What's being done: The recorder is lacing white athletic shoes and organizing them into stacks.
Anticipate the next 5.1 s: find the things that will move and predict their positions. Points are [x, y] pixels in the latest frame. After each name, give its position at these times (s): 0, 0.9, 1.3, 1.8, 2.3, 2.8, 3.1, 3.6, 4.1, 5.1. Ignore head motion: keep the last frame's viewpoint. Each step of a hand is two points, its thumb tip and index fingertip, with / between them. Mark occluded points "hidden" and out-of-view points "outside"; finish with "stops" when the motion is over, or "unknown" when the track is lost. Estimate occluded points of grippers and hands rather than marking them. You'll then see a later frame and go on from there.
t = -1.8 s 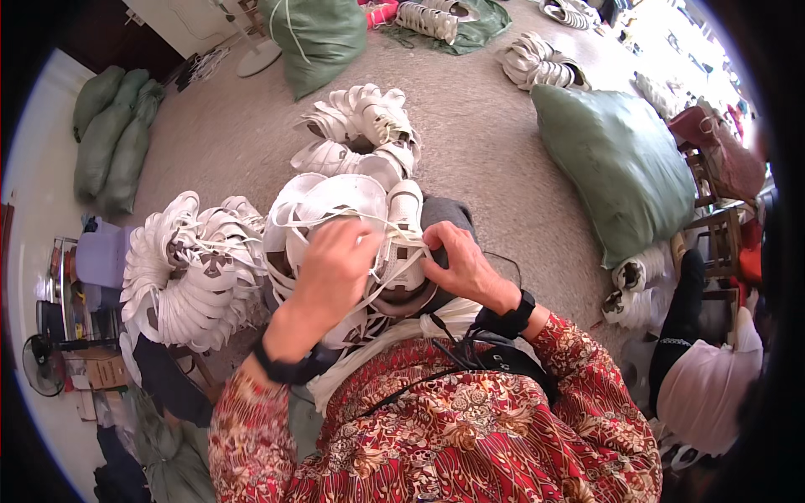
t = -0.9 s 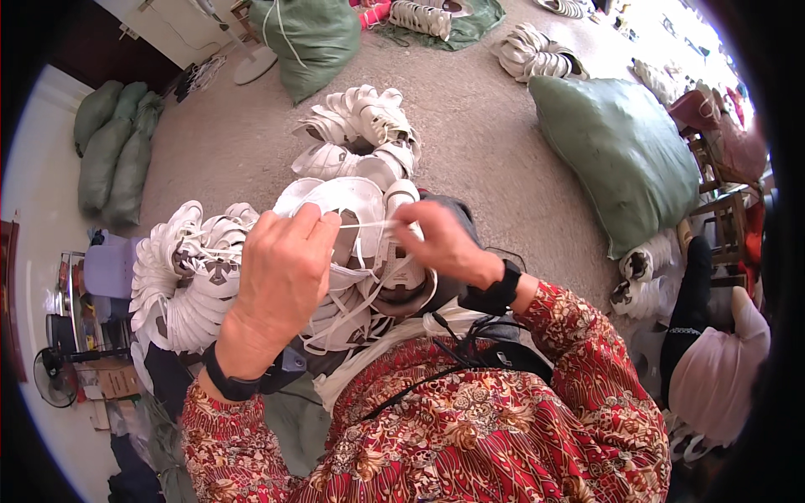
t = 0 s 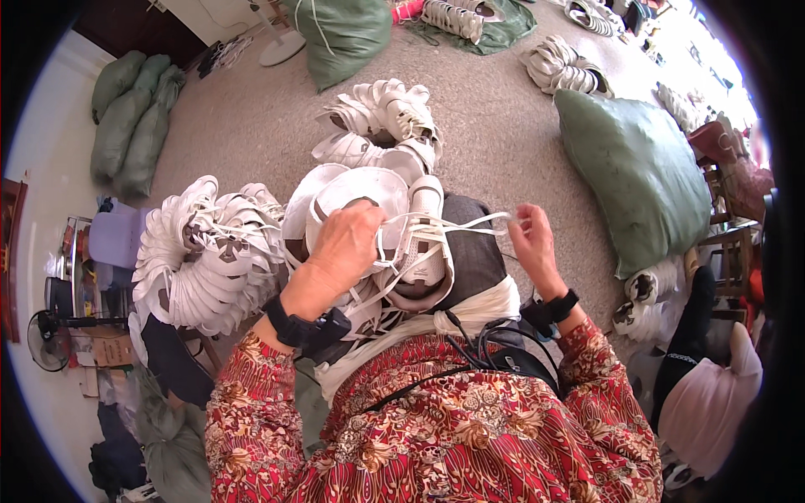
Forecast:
white and brown sneaker upper: [421, 245] [421, 236] [421, 242] [415, 248] [420, 246] [423, 246] [424, 246] [425, 243] [426, 250] [441, 257]
flat white shoelace: [438, 228] [430, 231] [429, 231] [405, 234] [446, 245] [433, 243] [429, 238] [425, 235] [424, 248] [277, 265]
left hand: [373, 221]/[376, 218] [406, 228]/[399, 226] [412, 263]/[401, 245] [390, 249]/[389, 241] [393, 249]/[386, 244] [406, 234]/[403, 221] [410, 272]/[412, 257] [428, 299]/[423, 282] [413, 283]/[415, 282] [414, 250]/[432, 248]
right hand: [521, 213]/[517, 210] [405, 256]/[400, 263] [440, 256]/[430, 253] [405, 245]/[416, 246] [580, 278]/[582, 279] [463, 245]/[464, 242] [447, 245]/[451, 250] [443, 235]/[451, 246] [442, 249]/[453, 265] [247, 214]/[246, 225]

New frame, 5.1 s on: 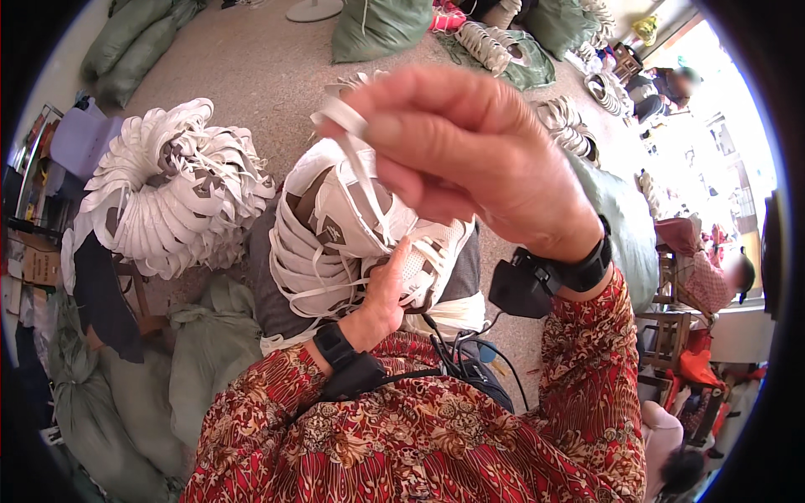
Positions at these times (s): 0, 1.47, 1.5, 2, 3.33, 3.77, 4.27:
white and brown sneaker upper: [430, 255] [426, 264] [426, 264] [428, 274] [429, 252] [427, 255] [430, 259]
flat white shoelace: [372, 201] [410, 241] [410, 241] [400, 249] [428, 277] [424, 261] [433, 276]
left hand: [408, 241]/[421, 244] [412, 264]/[421, 262] [412, 265]/[421, 263] [411, 273]/[420, 271] [404, 259]/[416, 255] [404, 256]/[414, 257] [411, 262]/[422, 259]
right hand: [373, 129]/[343, 142] [426, 252]/[426, 249] [426, 251]/[427, 248] [421, 263]/[425, 261] [521, 327]/[524, 329] [438, 283]/[443, 292] [454, 314]/[467, 318]

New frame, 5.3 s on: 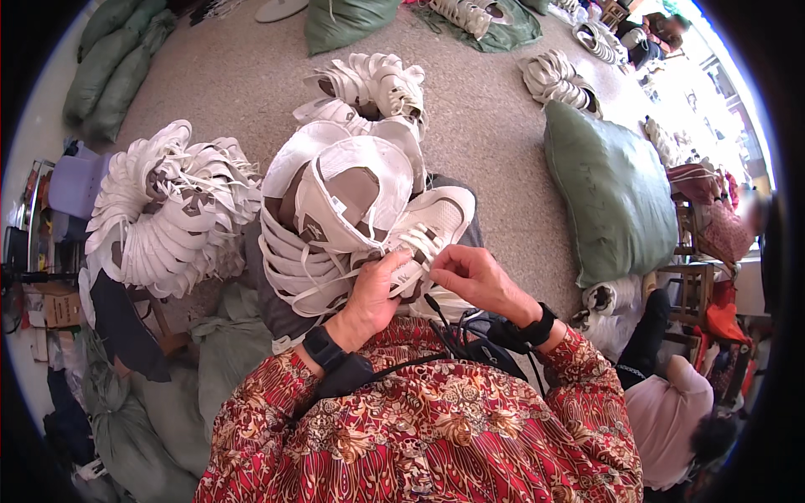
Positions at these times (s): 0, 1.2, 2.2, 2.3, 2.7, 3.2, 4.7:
flat white shoelace: [421, 248] [420, 248] [480, 253] [479, 250] [473, 254] [424, 236] [418, 230]
left hand: [404, 251]/[416, 249] [406, 254]/[418, 253] [391, 271]/[400, 261] [396, 262]/[405, 253] [401, 253]/[409, 243] [403, 254]/[418, 250] [405, 263]/[417, 253]
right hand: [436, 270]/[438, 274] [443, 263]/[441, 268] [636, 236]/[628, 237] [652, 238]/[647, 235] [608, 230]/[599, 219] [437, 259]/[437, 266] [431, 250]/[435, 252]

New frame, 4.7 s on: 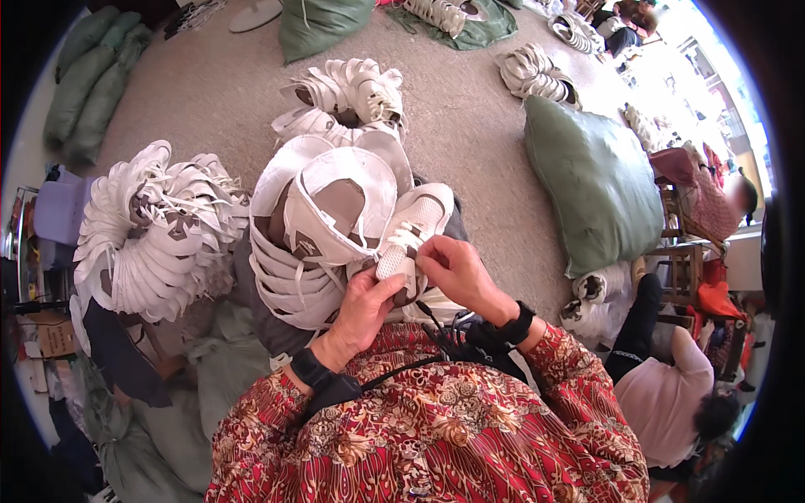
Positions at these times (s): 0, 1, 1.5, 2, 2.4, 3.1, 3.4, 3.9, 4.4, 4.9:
flat white shoelace: [407, 240] [396, 240] [397, 239] [401, 240] [396, 249] [373, 217] [408, 248] [407, 249] [406, 253] [401, 247]
left hand: [397, 274]/[408, 262] [404, 278]/[409, 261] [402, 276]/[408, 261] [404, 276]/[411, 262] [402, 277]/[408, 263] [400, 273]/[407, 265] [387, 306]/[390, 294] [379, 238]/[381, 236] [379, 241]/[382, 231] [386, 247]/[381, 241]
right hand: [421, 259]/[426, 260] [411, 255]/[418, 252] [374, 190]/[384, 193] [413, 252]/[408, 248] [409, 257]/[410, 252] [306, 62]/[325, 91] [430, 274]/[441, 274] [417, 312]/[425, 310] [422, 297]/[426, 294] [416, 273]/[414, 267]

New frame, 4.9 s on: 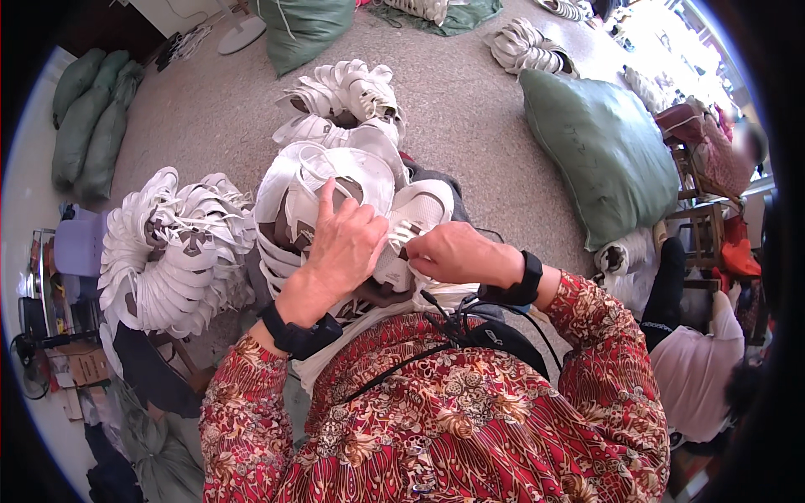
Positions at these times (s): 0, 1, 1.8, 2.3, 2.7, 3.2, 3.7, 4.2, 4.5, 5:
white and brown sneaker upper: [405, 236] [412, 235] [397, 231] [403, 221] [408, 221] [411, 217] [414, 222] [413, 224] stops
flat white shoelace: [400, 236] [415, 244] [386, 224] [400, 211] [401, 211] [420, 221] [417, 217] [413, 219] [415, 224] [401, 233]
left hand: [384, 238]/[378, 233] [395, 240]/[389, 236] [360, 183]/[350, 198] [382, 234]/[374, 218] [389, 241]/[387, 225] [401, 236]/[398, 227] [402, 229]/[398, 225] [394, 227]/[385, 230] [393, 229]/[382, 234] [388, 231]/[390, 244]
right hand: [419, 260]/[417, 255] [432, 248]/[435, 262] [407, 258]/[422, 240] [434, 227]/[428, 204] [429, 224]/[435, 219] [440, 218]/[435, 227] [435, 223]/[438, 229] [434, 222]/[440, 227] [436, 218]/[433, 232] [422, 227]/[441, 231]

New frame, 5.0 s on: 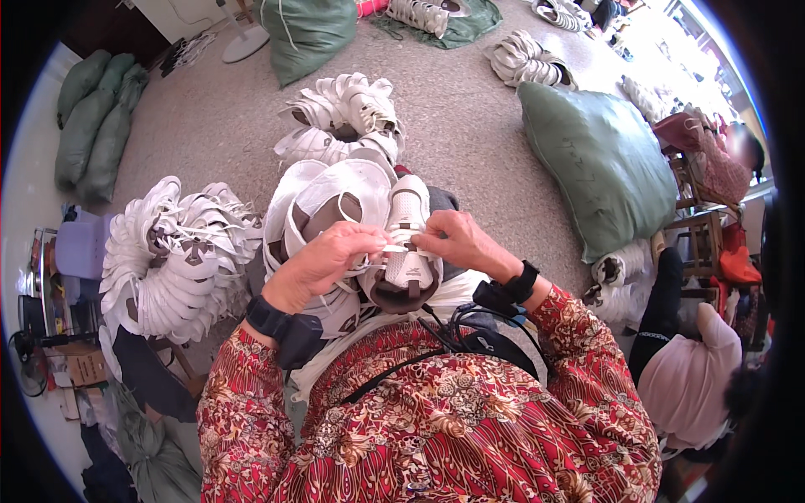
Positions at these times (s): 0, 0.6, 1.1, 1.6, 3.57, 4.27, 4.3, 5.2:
flat white shoelace: [398, 248] [383, 258] [376, 257] [382, 250] [401, 242] [393, 261] [394, 261] [422, 255]
left hand: [385, 246]/[387, 259] [329, 266]/[319, 269] [301, 287]/[302, 286] [159, 232]/[164, 228] [415, 265]/[419, 248] [334, 311]/[336, 309] [337, 311]/[339, 307] [407, 256]/[407, 252]
right hand: [418, 242]/[437, 246] [432, 271]/[442, 248] [426, 262]/[431, 245] [500, 243]/[497, 263] [435, 254]/[437, 251] [433, 254]/[436, 243] [437, 248]/[439, 241] [420, 264]/[430, 257]

